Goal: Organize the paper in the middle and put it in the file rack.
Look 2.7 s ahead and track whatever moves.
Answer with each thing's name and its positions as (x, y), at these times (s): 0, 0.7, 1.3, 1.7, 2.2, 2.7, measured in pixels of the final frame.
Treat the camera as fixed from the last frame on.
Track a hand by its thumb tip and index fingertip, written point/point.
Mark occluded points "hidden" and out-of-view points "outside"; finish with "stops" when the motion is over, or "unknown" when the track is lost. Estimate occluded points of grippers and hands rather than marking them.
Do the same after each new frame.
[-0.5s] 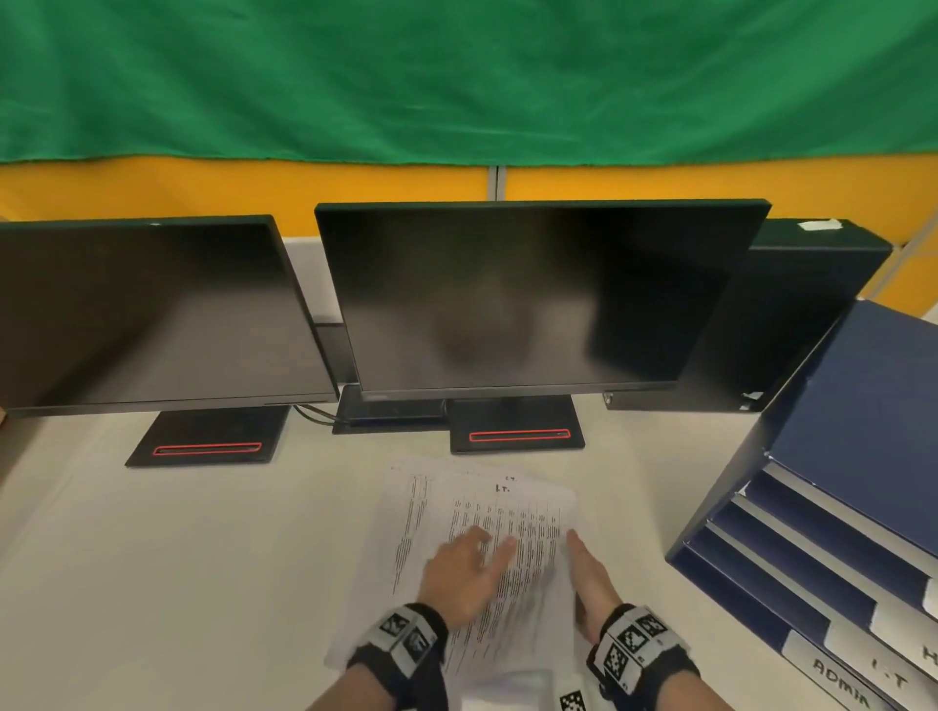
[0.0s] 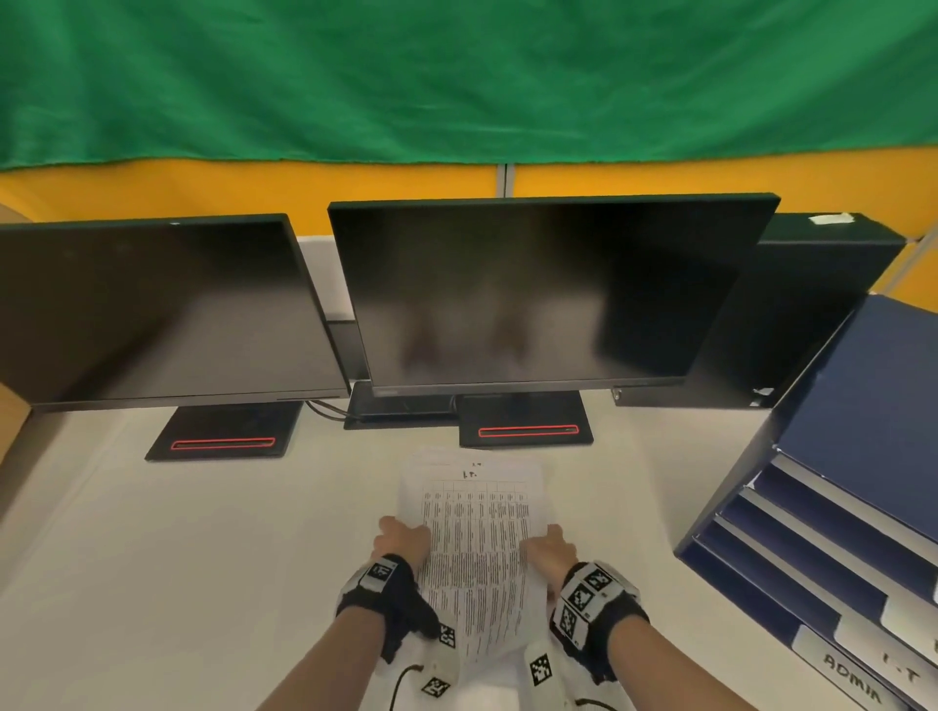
stack of printed papers: (473, 557) (516, 439) (543, 461) (685, 665) (793, 676) (834, 625)
left hand: (417, 537)/(395, 530) (482, 453)/(459, 428) (478, 453)/(488, 441) (607, 593)/(635, 583) (697, 664)/(712, 641) (731, 577)/(740, 566)
right hand: (531, 546)/(549, 529) (555, 445)/(563, 432) (601, 481)/(596, 450) outside/(758, 679) outside/(898, 706) (834, 668)/(830, 669)

